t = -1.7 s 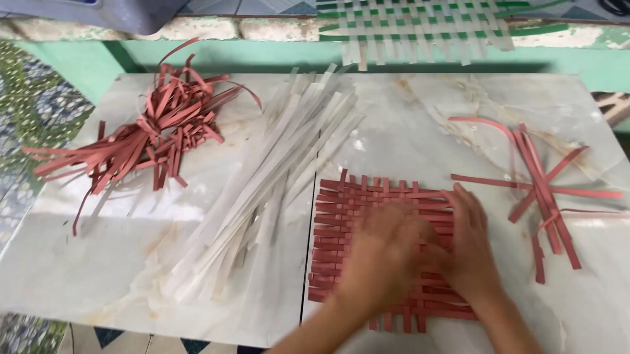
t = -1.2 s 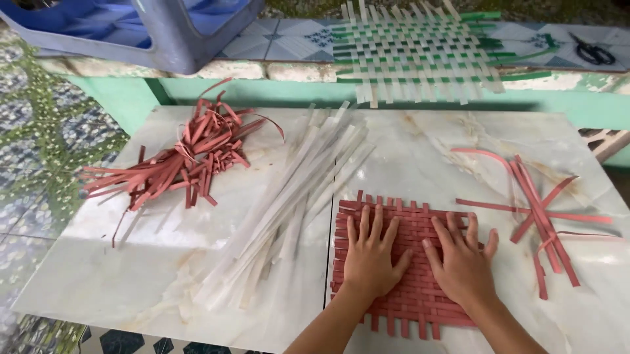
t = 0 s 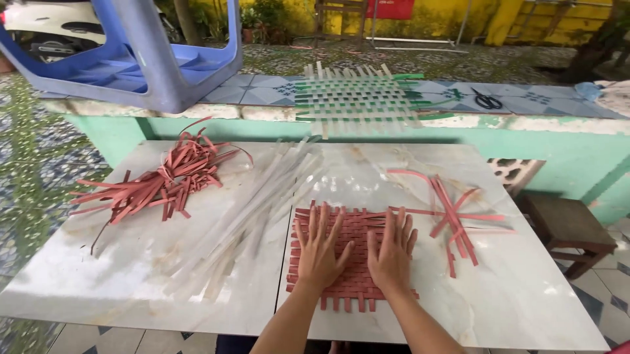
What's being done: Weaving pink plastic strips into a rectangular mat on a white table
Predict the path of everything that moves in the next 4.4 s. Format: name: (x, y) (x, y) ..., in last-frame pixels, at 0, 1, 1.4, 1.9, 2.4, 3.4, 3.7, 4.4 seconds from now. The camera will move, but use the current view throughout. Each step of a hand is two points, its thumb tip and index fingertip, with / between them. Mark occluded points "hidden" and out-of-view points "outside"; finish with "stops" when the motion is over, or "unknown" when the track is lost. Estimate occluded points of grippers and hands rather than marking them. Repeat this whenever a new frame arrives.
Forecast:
left hand: (355, 243)/(345, 210) (347, 237)/(338, 210) (330, 229)/(313, 202) (347, 239)/(347, 225) (341, 249)/(339, 235) stops
right hand: (371, 234)/(390, 211) (402, 228)/(423, 219) (402, 228)/(422, 219) (398, 228)/(400, 220) (392, 237)/(391, 230) (409, 234)/(403, 226) stops

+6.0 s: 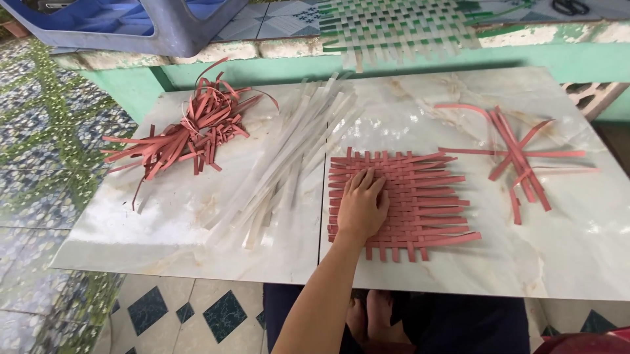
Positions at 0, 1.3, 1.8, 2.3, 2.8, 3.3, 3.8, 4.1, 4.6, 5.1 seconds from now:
left hand: (387, 194)/(385, 179) (386, 192)/(385, 178) (386, 192)/(384, 178) (385, 192)/(384, 179) (381, 191)/(382, 176) (383, 190)/(383, 174) (381, 188)/(369, 166) (382, 187)/(362, 166) (347, 163)/(345, 160) (347, 145)/(340, 158)

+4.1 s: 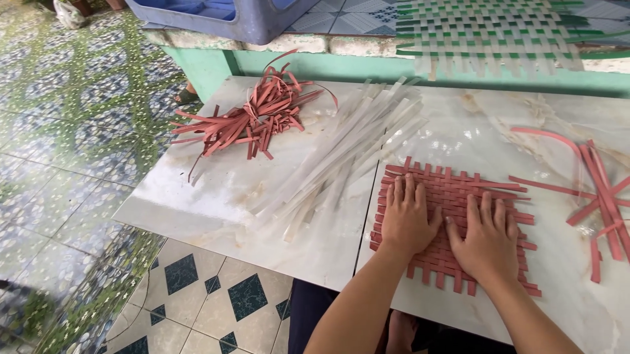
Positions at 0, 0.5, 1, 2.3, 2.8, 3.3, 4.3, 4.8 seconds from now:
pink woven mat: (448, 226) (445, 224) (448, 226) (448, 222) (447, 220) (451, 227) (445, 218) (409, 197)
left hand: (439, 208)/(420, 182) (405, 176)/(402, 172) (412, 158)/(398, 170) (444, 189)/(447, 169) (442, 189)/(446, 172) (444, 196)/(447, 178) (441, 193)/(442, 179) (428, 190)/(425, 180)
right hand: (449, 221)/(473, 195) (449, 217)/(470, 199) (448, 216)/(469, 198) (452, 206)/(463, 172) (449, 205)/(464, 173) (451, 212)/(465, 182) (450, 207)/(462, 176) (410, 183)/(416, 176)

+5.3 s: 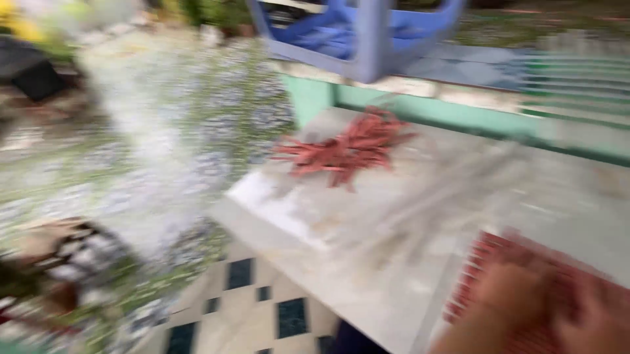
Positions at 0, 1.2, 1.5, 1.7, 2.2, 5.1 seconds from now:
pink woven mat: (537, 300) (579, 332) (576, 329) (576, 329) (574, 327) (590, 342)
left hand: (539, 291)/(541, 275) (558, 289)/(564, 275) (556, 288)/(562, 275) (557, 288)/(563, 276) (556, 288)/(561, 275) outside
right hand: (556, 286)/(555, 268) (579, 309)/(593, 281) (577, 309)/(589, 285) (577, 308)/(589, 286) (574, 307)/(595, 285) outside

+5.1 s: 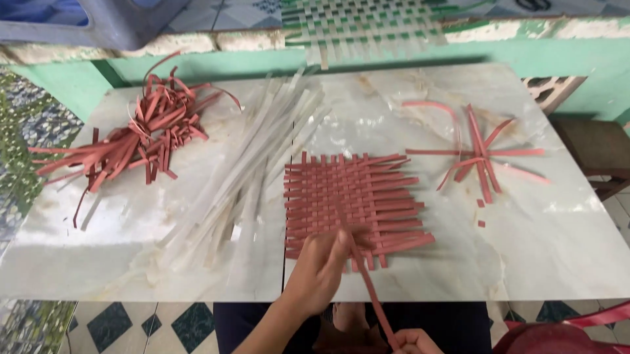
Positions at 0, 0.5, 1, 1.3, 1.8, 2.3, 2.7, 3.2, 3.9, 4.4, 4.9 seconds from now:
single pink plastic strip: (368, 283) (389, 289) (442, 275) (431, 284) (431, 289) (420, 286) (417, 285) (418, 287) (422, 288) stops
left hand: (345, 227)/(368, 229) (383, 264)/(391, 266) (392, 240)/(388, 236) (392, 243)/(390, 236) (392, 245)/(397, 240) (392, 246)/(394, 244) (394, 248)/(393, 239) (397, 239)/(399, 239) (387, 237)/(402, 237) (397, 243)/(402, 242) (400, 243)/(393, 239)
right hand: (397, 339)/(388, 335) (395, 332)/(378, 329) (447, 297)/(452, 261) (440, 302)/(436, 272) (442, 311)/(435, 281) (425, 298)/(420, 272) (417, 293)/(416, 269) (418, 290)/(415, 268) (421, 287)/(411, 269) (416, 288)/(410, 269) (420, 288)/(415, 264)

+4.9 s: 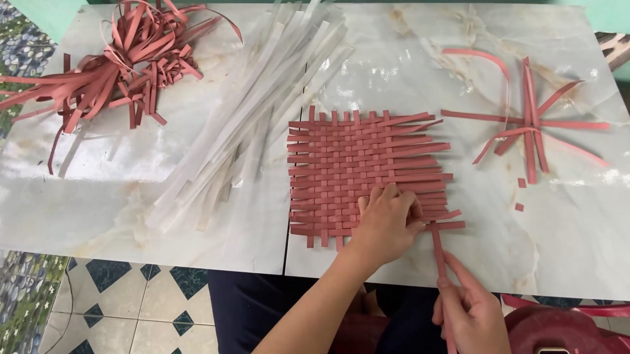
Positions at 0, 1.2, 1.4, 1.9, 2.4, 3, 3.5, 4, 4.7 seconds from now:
single pink plastic strip: (443, 282) (457, 286) (462, 288) (461, 288) (466, 294) (462, 294) (447, 292) (445, 295) (444, 298)
left hand: (423, 224)/(415, 218) (422, 231)/(422, 207) (422, 231)/(423, 208) (430, 227)/(421, 208) (426, 226)/(423, 209) (426, 226)/(424, 206) (423, 225)/(421, 201) (425, 228)/(416, 195) (426, 226)/(417, 196)
right hand: (444, 279)/(439, 250) (447, 260)/(438, 266) (450, 251)/(440, 258) (447, 248)/(443, 276) (455, 242)/(452, 272) (444, 239)/(441, 273) (431, 242)/(439, 277) (432, 243)/(441, 278) (431, 246)/(431, 277)

